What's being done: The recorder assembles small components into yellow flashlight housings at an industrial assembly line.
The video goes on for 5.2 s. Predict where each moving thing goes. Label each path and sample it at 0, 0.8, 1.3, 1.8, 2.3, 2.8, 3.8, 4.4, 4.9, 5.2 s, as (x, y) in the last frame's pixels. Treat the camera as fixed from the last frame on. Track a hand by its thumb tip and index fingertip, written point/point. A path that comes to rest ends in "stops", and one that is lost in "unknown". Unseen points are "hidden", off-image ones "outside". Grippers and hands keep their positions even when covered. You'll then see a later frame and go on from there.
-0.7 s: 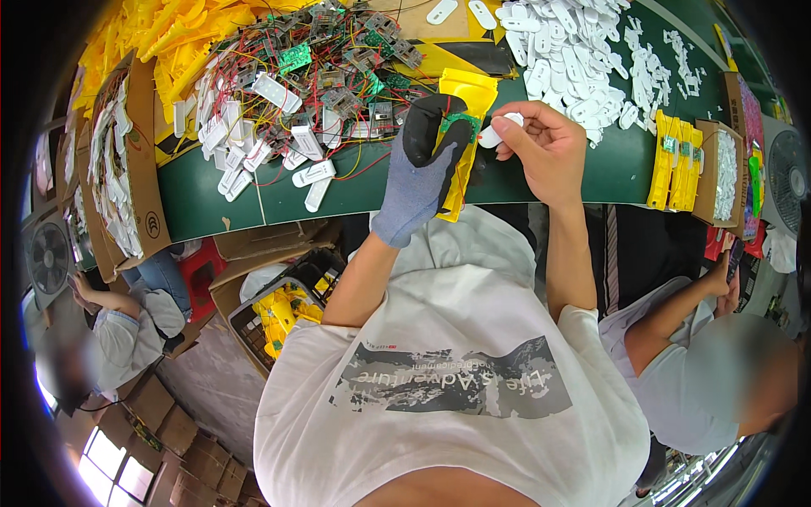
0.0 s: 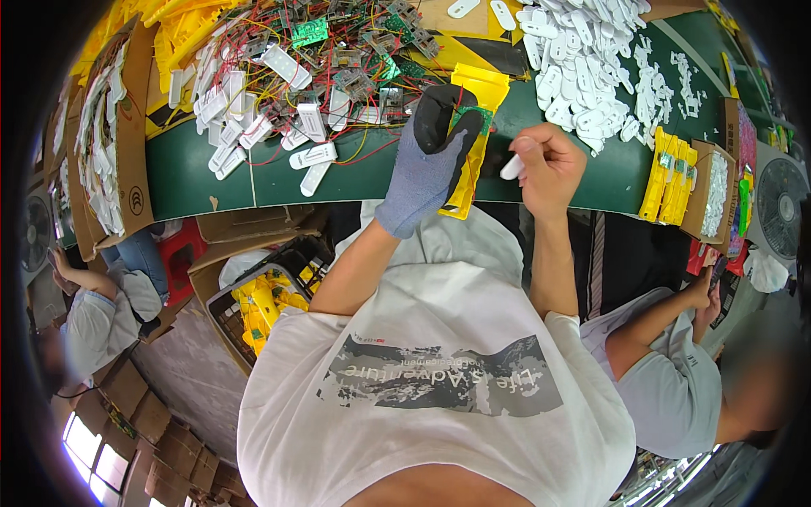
white oval plastic piece: (517, 162) (504, 132) (487, 117) (489, 118) hidden hidden hidden hidden hidden hidden
yellow flashlight housing: hidden hidden hidden hidden hidden hidden hidden outside (314, 148) (311, 164)
green circuit board with wires: hidden hidden hidden hidden hidden hidden hidden hidden (405, 58) outside
left hand: (468, 128)/(461, 103) (478, 127)/(467, 103) (471, 122)/(465, 105) (470, 126)/(466, 110) (528, 244)/(537, 178) (366, 109)/(369, 39) outside outside (309, 130)/(316, 97) (288, 164)/(316, 136)
right hand: (515, 136)/(513, 136) (490, 137)/(494, 121) (480, 139)/(488, 104) (488, 136)/(490, 108) (574, 206)/(614, 167) (675, 171)/(699, 168) (427, 54)/(438, 39) (411, 29)/(410, 26) (420, 66)/(429, 49) outside

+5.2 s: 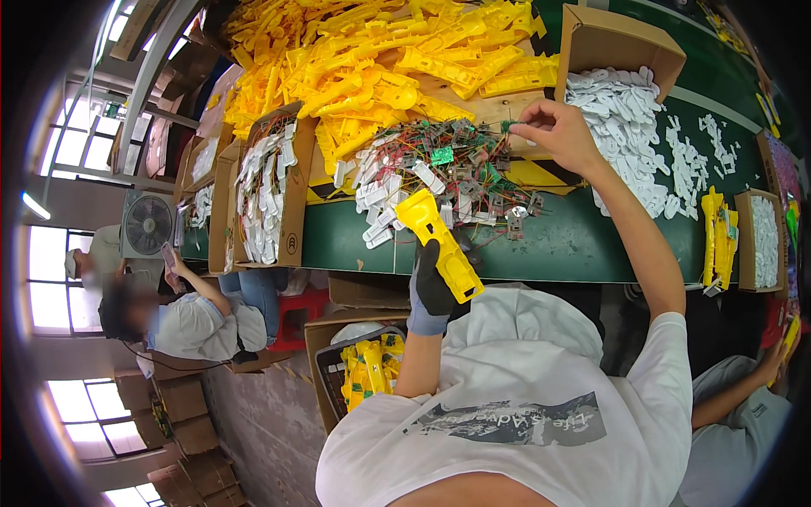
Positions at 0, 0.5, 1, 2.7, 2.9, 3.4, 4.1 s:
yellow flashlight housing: (440, 246) (429, 235) (492, 189) (526, 215) (531, 217) (538, 221) (551, 251)
green circuit board with wires: (508, 127) (557, 87) (513, 192) (527, 197) (531, 199) (537, 205) (550, 227)
left hand: (425, 242)/(444, 228) (389, 233)/(435, 216) (463, 176)/(483, 161) (513, 200)/(521, 188) (517, 203)/(525, 190) (529, 215)/(531, 200) (547, 232)/(549, 215)
right hand: (515, 131)/(524, 126) (566, 100)/(573, 90) (521, 199)/(525, 184) (543, 198)/(546, 199) (543, 197)/(549, 205) (549, 203)/(554, 212) (558, 135)/(572, 132)

